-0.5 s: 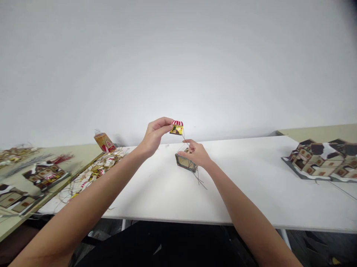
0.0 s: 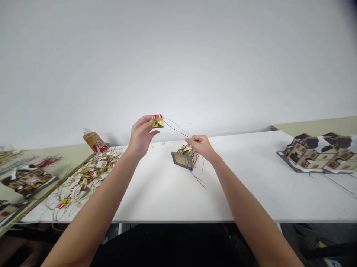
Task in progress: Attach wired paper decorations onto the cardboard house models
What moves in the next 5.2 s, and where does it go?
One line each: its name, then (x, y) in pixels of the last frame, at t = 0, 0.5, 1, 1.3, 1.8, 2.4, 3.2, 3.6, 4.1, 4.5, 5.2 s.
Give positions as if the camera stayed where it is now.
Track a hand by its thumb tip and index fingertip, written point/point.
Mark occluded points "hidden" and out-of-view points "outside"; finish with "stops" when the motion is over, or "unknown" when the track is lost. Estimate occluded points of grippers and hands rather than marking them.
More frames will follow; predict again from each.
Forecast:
yellow wired shop-window decoration with red-and-white striped awning: (158, 121) (165, 135) (169, 146) (171, 148) (171, 147) (179, 153) (177, 152) (177, 153) (183, 146) (186, 144) (192, 140)
left hand: (156, 122)/(157, 119) (165, 136)/(164, 136) (167, 146)/(167, 145) (169, 148)/(169, 147) (169, 149)/(170, 147) (175, 155)/(178, 153) (175, 154)/(177, 153) (175, 156)/(176, 149) (179, 164)/(182, 163) (182, 166)/(186, 164) (179, 165)/(183, 163)
right hand: (186, 140)/(196, 146) (193, 133)/(200, 143) (195, 136)/(196, 142) (193, 139)/(194, 144) (189, 143)/(191, 148) (182, 150)/(185, 156) (177, 158)/(177, 147) (180, 155)/(176, 149) (183, 150)/(185, 147) (187, 147)/(188, 146) (193, 142)/(196, 142)

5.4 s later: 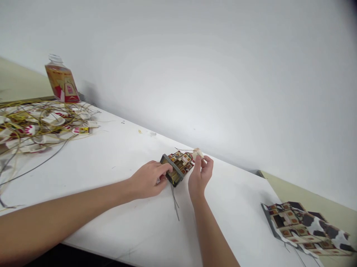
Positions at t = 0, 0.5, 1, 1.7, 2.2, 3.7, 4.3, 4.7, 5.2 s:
yellow wired shop-window decoration with red-and-white striped awning: (197, 154) (195, 155) (195, 155) (196, 155) (196, 156) (190, 160) stops
left hand: (163, 179)/(171, 174) (171, 180)/(169, 174) (173, 180)/(170, 177) (170, 176)/(170, 181) (168, 194)/(170, 206) (175, 180)/(173, 176) (177, 176)/(174, 173) (172, 169)/(170, 173) (175, 180)/(173, 177)
right hand: (199, 157)/(200, 157) (197, 158)/(198, 158) (198, 158)/(198, 159) (199, 157)/(199, 158) (200, 157)/(199, 158) (191, 158)/(190, 160) (191, 158)/(190, 160) (194, 157)/(193, 158) (191, 157)/(190, 157)

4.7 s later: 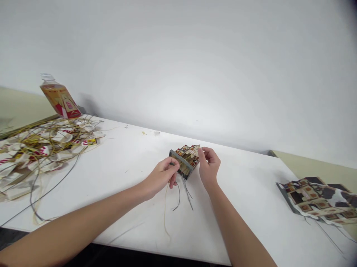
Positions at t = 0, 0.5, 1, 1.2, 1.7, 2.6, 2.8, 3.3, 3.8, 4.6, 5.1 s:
yellow wired shop-window decoration with red-and-white striped awning: (199, 151) (197, 152) (193, 155) (192, 155) (189, 156) (183, 154) (183, 154) (182, 154) (182, 153) (182, 159) (182, 158)
left hand: (181, 165)/(179, 169) (185, 174)/(183, 172) (180, 170)/(180, 172) (179, 171)/(175, 181) (177, 172)/(176, 171) (178, 171)/(184, 160) (178, 171)/(184, 160) (178, 172)/(184, 162) (178, 171)/(184, 160) (175, 164)/(179, 158) (173, 162)/(177, 162)
right hand: (200, 149)/(199, 151) (197, 150)/(197, 150) (190, 154)/(189, 154) (189, 155)/(188, 156) (188, 156)/(185, 157) (183, 167)/(181, 159) (183, 166)/(181, 159) (183, 166)/(181, 159) (182, 167)/(180, 156) (179, 167)/(182, 156) (180, 165)/(185, 162)

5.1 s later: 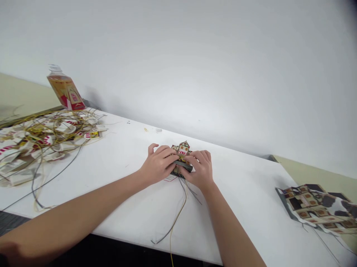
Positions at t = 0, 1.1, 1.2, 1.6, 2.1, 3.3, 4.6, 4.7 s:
left hand: (173, 159)/(178, 160) (173, 160)/(178, 162) (174, 159)/(177, 162) (173, 160)/(178, 163) (173, 158)/(183, 153) (173, 159)/(177, 159) (171, 163)/(174, 161) (171, 163)/(175, 161)
right hand: (180, 163)/(185, 160) (181, 163)/(186, 168) (181, 163)/(185, 168) (182, 163)/(186, 168) (182, 163)/(182, 153) (183, 161)/(186, 163) (182, 163)/(185, 167) (182, 163)/(185, 167)

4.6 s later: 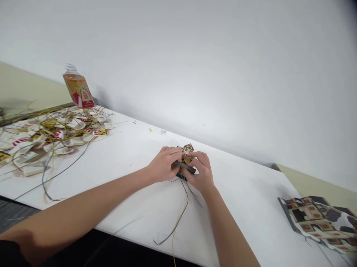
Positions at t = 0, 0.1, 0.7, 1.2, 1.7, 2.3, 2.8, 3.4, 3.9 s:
left hand: (175, 164)/(179, 163) (175, 164)/(179, 163) (175, 167)/(180, 164) (177, 168)/(186, 160) (177, 169)/(186, 153) (178, 167)/(188, 148) (177, 165)/(192, 149) (177, 165)/(191, 148) (178, 165)/(191, 151)
right hand: (186, 165)/(189, 169) (186, 166)/(189, 169) (184, 167)/(187, 169) (184, 166)/(187, 168) (183, 167)/(183, 161) (184, 166)/(184, 157) (183, 165)/(191, 147) (183, 165)/(188, 148) (183, 164)/(186, 151)

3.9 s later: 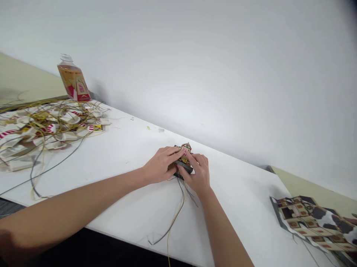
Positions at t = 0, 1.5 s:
left hand: (175, 164)/(189, 150) (173, 160)/(179, 160)

